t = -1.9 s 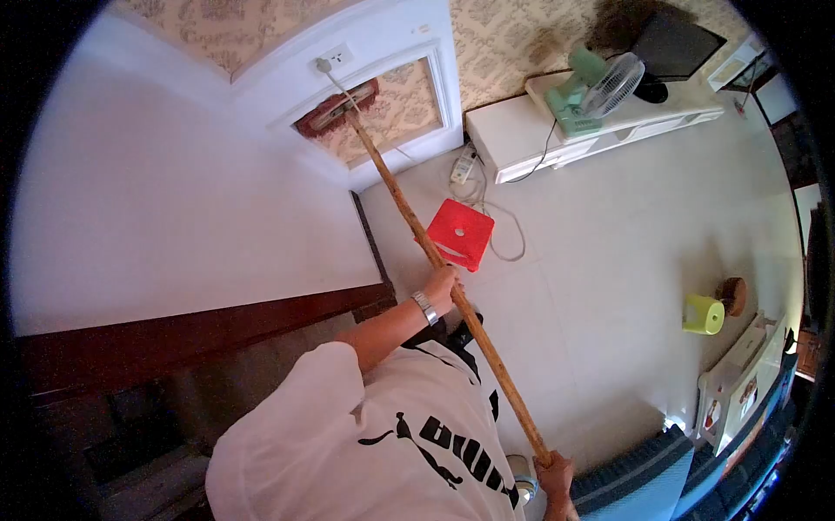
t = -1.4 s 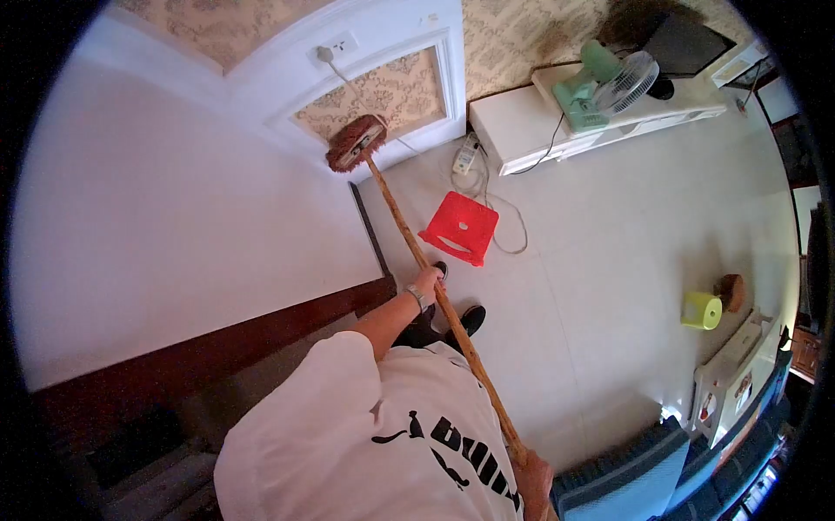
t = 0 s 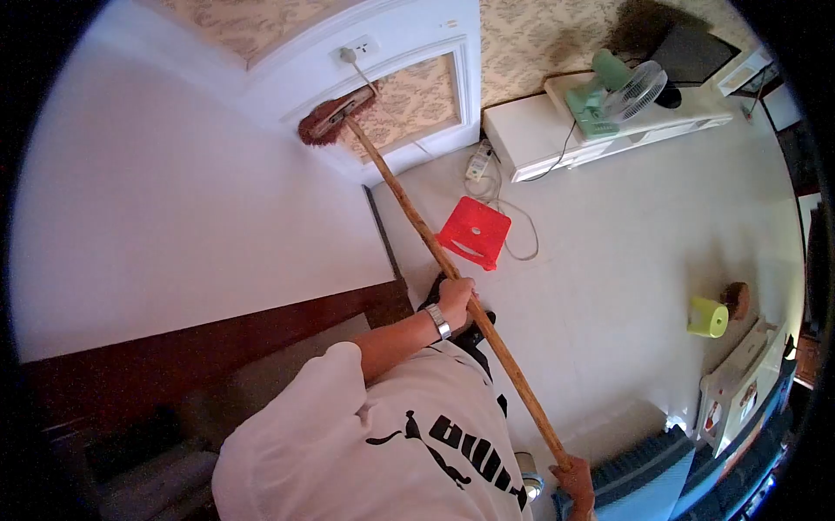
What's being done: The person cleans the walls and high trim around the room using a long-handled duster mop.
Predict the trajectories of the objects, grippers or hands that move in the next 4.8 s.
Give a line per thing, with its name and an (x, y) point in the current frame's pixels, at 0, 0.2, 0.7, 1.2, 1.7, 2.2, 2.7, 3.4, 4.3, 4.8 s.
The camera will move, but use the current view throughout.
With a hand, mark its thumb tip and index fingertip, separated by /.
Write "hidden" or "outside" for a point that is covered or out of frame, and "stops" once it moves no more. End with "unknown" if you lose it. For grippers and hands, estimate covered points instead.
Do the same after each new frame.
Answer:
wooden-handled duster mop: (425, 234) (428, 235) (432, 232) (423, 239) (435, 234) (429, 234) (420, 229) (420, 241) (436, 245) (415, 250)
left hand: (470, 284)/(468, 285) (472, 283)/(470, 287) (453, 260)/(451, 261) (444, 262)/(442, 262) (473, 276)/(470, 278) (446, 257)/(443, 258) (439, 257)/(435, 256) (461, 295)/(458, 299) (483, 321)/(481, 325) (468, 310)/(469, 315)
right hand: (552, 470)/(562, 468) (542, 474)/(551, 471) (507, 450)/(522, 451) (512, 459)/(525, 459) (534, 471)/(540, 464) (495, 444)/(503, 444) (483, 447)/(493, 446) (525, 474)/(532, 467) (528, 483)/(535, 483) (544, 472)/(556, 473)

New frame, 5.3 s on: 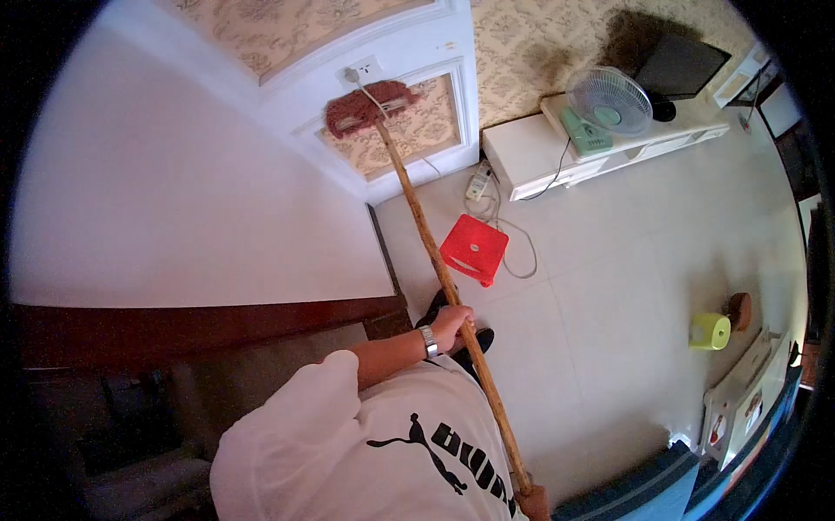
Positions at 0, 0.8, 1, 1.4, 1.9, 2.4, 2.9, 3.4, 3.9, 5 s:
wooden-handled duster mop: (432, 249) (430, 246) (434, 247) (408, 257) (420, 273) (494, 272) (511, 233) (490, 187) (508, 176) (490, 170)
left hand: (472, 314)/(469, 318) (475, 311)/(472, 313) (474, 312)/(470, 314) (448, 316)/(447, 321) (480, 358)/(483, 350) (550, 380)/(552, 378) (546, 276)/(543, 286) (523, 234)/(521, 236) (539, 222)/(539, 222) (525, 218)/(522, 221)
right hand: (515, 491)/(516, 488) (527, 491)/(534, 491) (522, 494)/(528, 496) (517, 497)/(525, 497) (563, 488)/(570, 491) (550, 474)/(559, 478) (573, 463)/(580, 471) (575, 428)/(583, 438) (607, 383)/(611, 392) (615, 381)/(613, 386)

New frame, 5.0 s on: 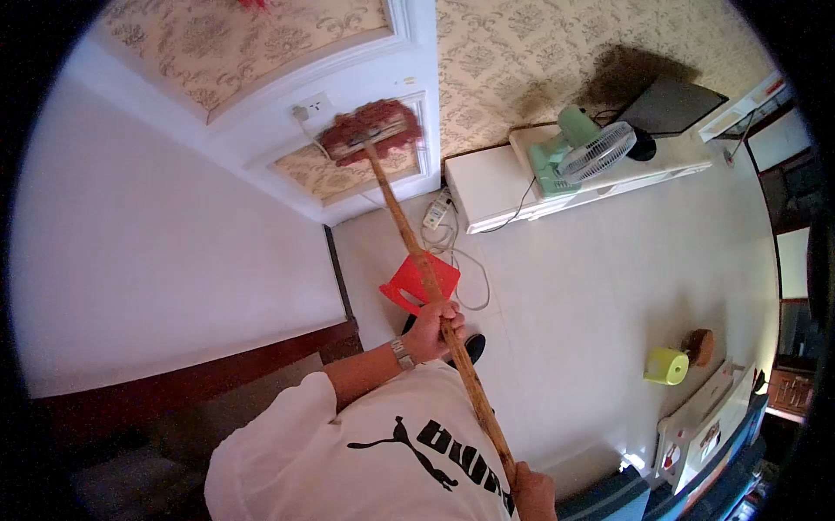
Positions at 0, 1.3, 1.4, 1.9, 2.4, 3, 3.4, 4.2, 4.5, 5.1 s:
wooden-handled duster mop: (420, 259) (427, 259) (422, 265) (462, 258) (489, 255) (480, 265) (464, 260) (479, 268) (474, 271) (490, 226)
left hand: (453, 311)/(450, 313) (459, 307)/(454, 311) (453, 312)/(450, 313) (488, 295)/(483, 303) (512, 295)/(511, 302) (503, 303)/(499, 306) (492, 294)/(486, 298) (508, 328)/(505, 332) (518, 361)/(516, 370) (537, 327)/(533, 331)
right hand: (517, 476)/(517, 478) (515, 477)/(521, 475) (515, 476)/(520, 475) (525, 472)/(532, 466) (520, 470)/(529, 465) (514, 461)/(523, 457) (513, 450)/(524, 447) (517, 461)/(527, 465) (522, 476)/(533, 479) (539, 445)/(551, 452)

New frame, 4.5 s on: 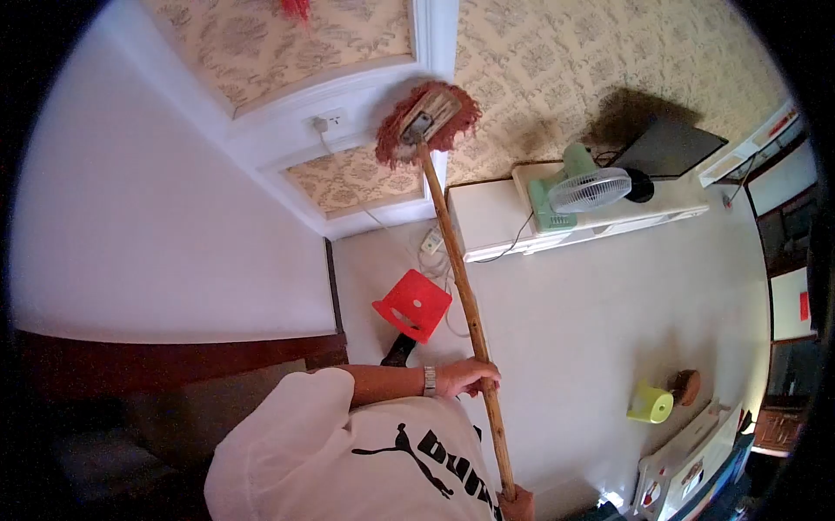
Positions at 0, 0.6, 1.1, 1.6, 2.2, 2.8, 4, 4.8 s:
wooden-handled duster mop: (465, 288) (483, 244) (456, 235) (432, 243) (375, 246) (335, 241) (369, 241) (352, 229)
left hand: (500, 373)/(497, 382) (520, 339)/(515, 342) (496, 313)/(494, 312) (470, 320)/(471, 317) (425, 307)/(427, 303) (385, 279)/(389, 277) (421, 285)/(421, 290) (396, 246)/(396, 252)
right hand: (497, 493)/(507, 497) (515, 462)/(528, 470) (517, 438)/(528, 445) (502, 436)/(513, 441) (495, 418)/(506, 421) (486, 381)/(496, 383) (507, 388)/(515, 391) (498, 352)/(511, 356)

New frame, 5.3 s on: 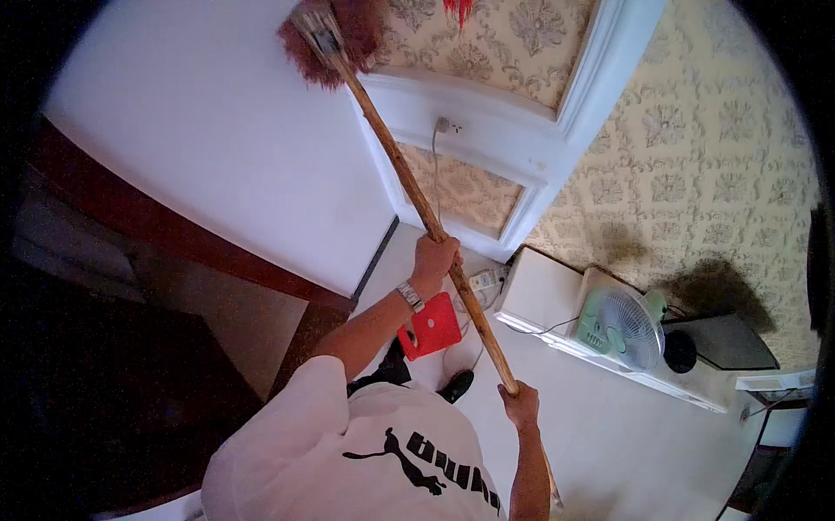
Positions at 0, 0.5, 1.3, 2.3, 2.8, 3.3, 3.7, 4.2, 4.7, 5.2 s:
wooden-handled duster mop: (427, 215) (449, 233) (456, 251) (502, 265) (525, 286) (556, 278) (536, 286) (513, 268) (444, 218) (429, 211)
left hand: (456, 243)/(454, 249) (477, 275)/(474, 281) (485, 303)/(482, 307) (519, 326)/(515, 325) (534, 365)/(528, 360) (564, 364)/(557, 362) (541, 365)/(535, 363) (517, 338)/(510, 344) (468, 273)/(463, 280) (455, 263)/(453, 267)
right hand: (502, 387)/(511, 393) (512, 414)/(521, 423) (507, 445)/(515, 454) (487, 463)/(493, 474) (478, 487)/(479, 498) (496, 489)/(492, 504) (483, 489)/(484, 501) (466, 476)/(469, 480) (465, 435)/(474, 440) (462, 431)/(470, 437)

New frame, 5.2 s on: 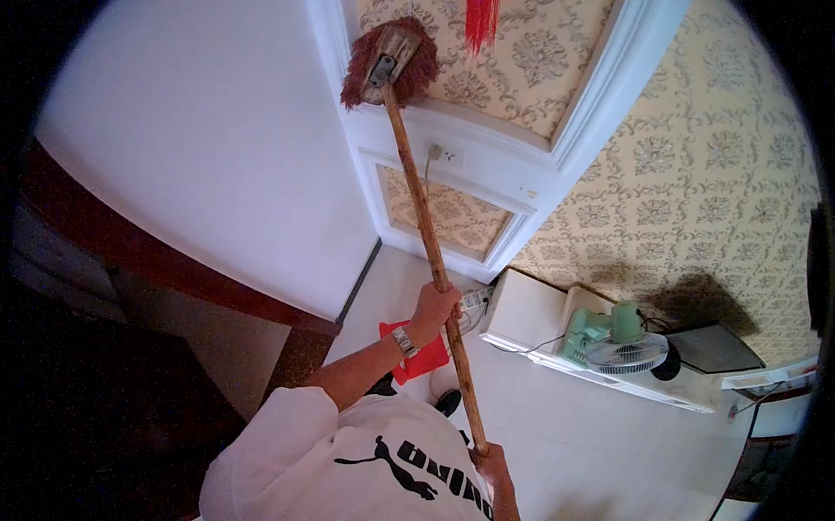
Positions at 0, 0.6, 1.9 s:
wooden-handled duster mop: (429, 241) (443, 227) (468, 213)
left hand: (459, 293)/(457, 297) (466, 274)/(462, 280) (469, 299)/(454, 282)
right hand: (466, 451)/(474, 457) (473, 431)/(482, 437) (472, 397)/(483, 403)

